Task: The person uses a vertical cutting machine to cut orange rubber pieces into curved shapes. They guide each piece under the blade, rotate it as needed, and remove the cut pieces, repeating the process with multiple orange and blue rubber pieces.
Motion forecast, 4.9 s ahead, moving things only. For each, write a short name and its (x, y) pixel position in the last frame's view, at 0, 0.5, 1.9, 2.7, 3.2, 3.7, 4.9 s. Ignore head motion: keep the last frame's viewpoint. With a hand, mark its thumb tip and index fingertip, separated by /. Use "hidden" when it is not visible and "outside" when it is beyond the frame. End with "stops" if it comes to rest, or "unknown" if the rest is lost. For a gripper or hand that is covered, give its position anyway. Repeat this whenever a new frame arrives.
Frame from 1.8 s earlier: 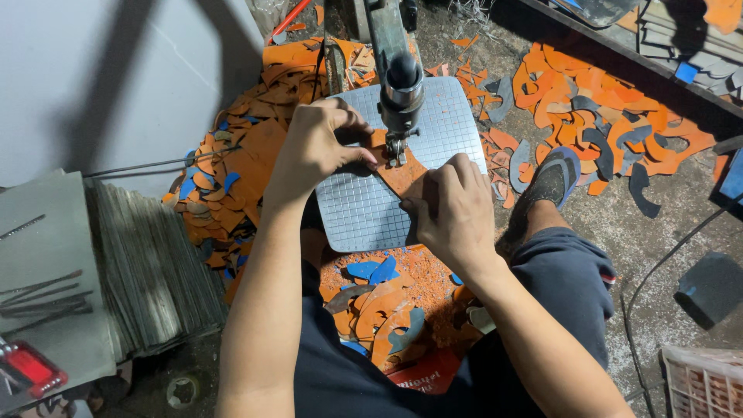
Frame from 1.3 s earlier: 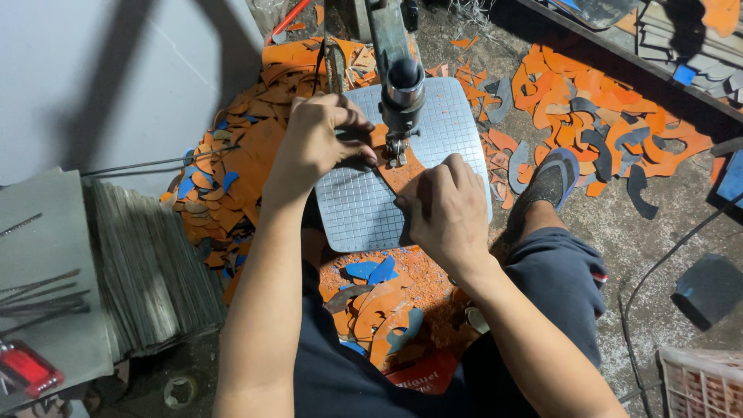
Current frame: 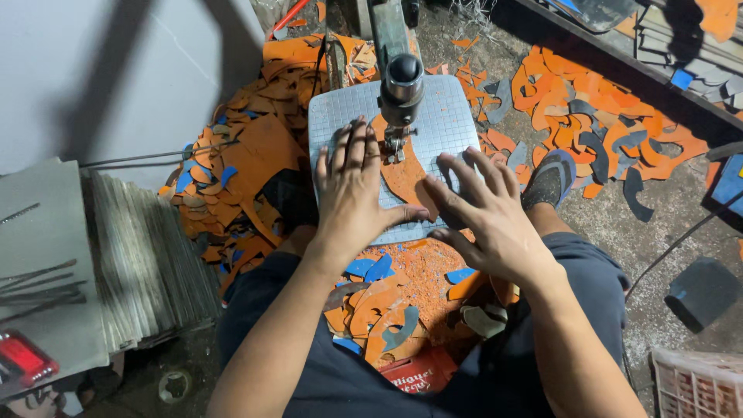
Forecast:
curved orange rubber piece: (403, 176) (407, 176) (404, 176) (397, 174) (396, 172) (393, 165) (392, 153)
left hand: (427, 217)/(366, 132) (438, 221)/(377, 146) (428, 223)/(376, 150) (410, 217)/(373, 141) (407, 215)/(376, 137) (398, 222)/(373, 132) (367, 205)/(336, 103)
right hand: (433, 238)/(426, 183) (443, 245)/(429, 186) (432, 173)/(411, 137) (432, 169)/(413, 133) (432, 170)/(417, 131) (435, 170)/(421, 132) (439, 175)/(427, 135)

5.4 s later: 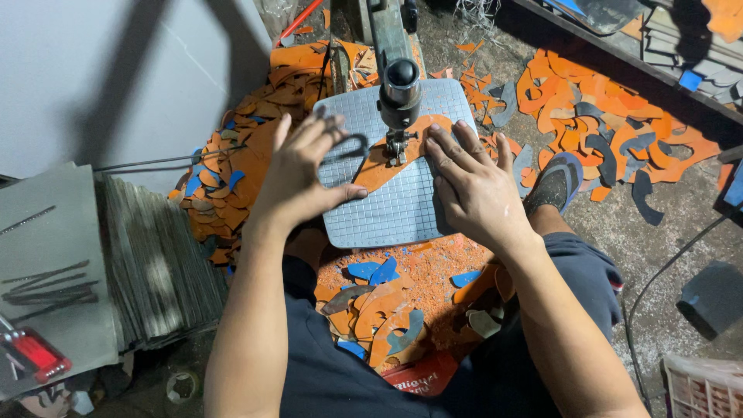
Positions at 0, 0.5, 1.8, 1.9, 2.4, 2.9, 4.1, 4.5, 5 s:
curved orange rubber piece: (395, 151) (395, 151) (403, 145) (403, 145) (406, 144) (424, 121) (452, 173) (460, 251) (407, 342)
left hand: (368, 198)/(346, 131) (392, 186)/(369, 154) (379, 160)/(355, 137) (378, 160)/(353, 133) (380, 157)/(352, 125) (358, 115)/(341, 99) (332, 197)/(321, 167) (339, 185)/(329, 155) (304, 180)/(291, 169)
right hand: (441, 182)/(429, 142) (435, 178)/(431, 137) (438, 188)/(435, 150) (436, 189)/(435, 150) (434, 179)/(431, 141) (437, 162)/(444, 125) (446, 220)/(462, 192) (522, 273)/(495, 254) (470, 288)/(468, 279)

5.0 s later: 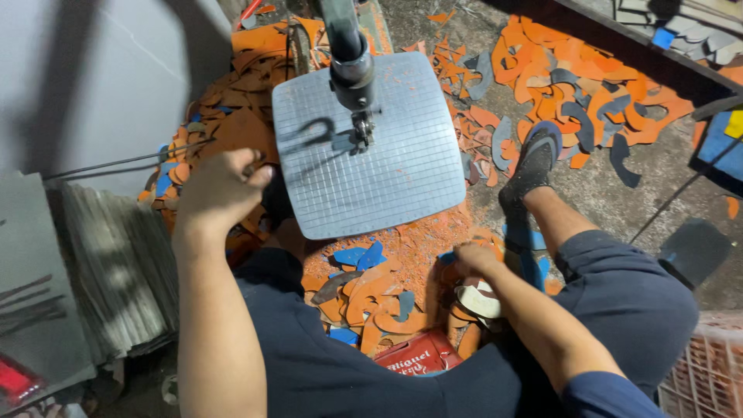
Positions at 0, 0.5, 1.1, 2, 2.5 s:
blue rubber piece: (448, 258) (461, 222) (477, 178) (386, 212) (382, 194)
left hand: (270, 172)/(256, 161) (284, 196)/(279, 174) (278, 190)/(272, 171) (372, 216)/(353, 171) (370, 206)/(355, 161)
right hand: (456, 266)/(454, 256) (432, 256)/(454, 239) (486, 167)/(488, 155) (458, 179)/(463, 186) (415, 215)/(404, 177)

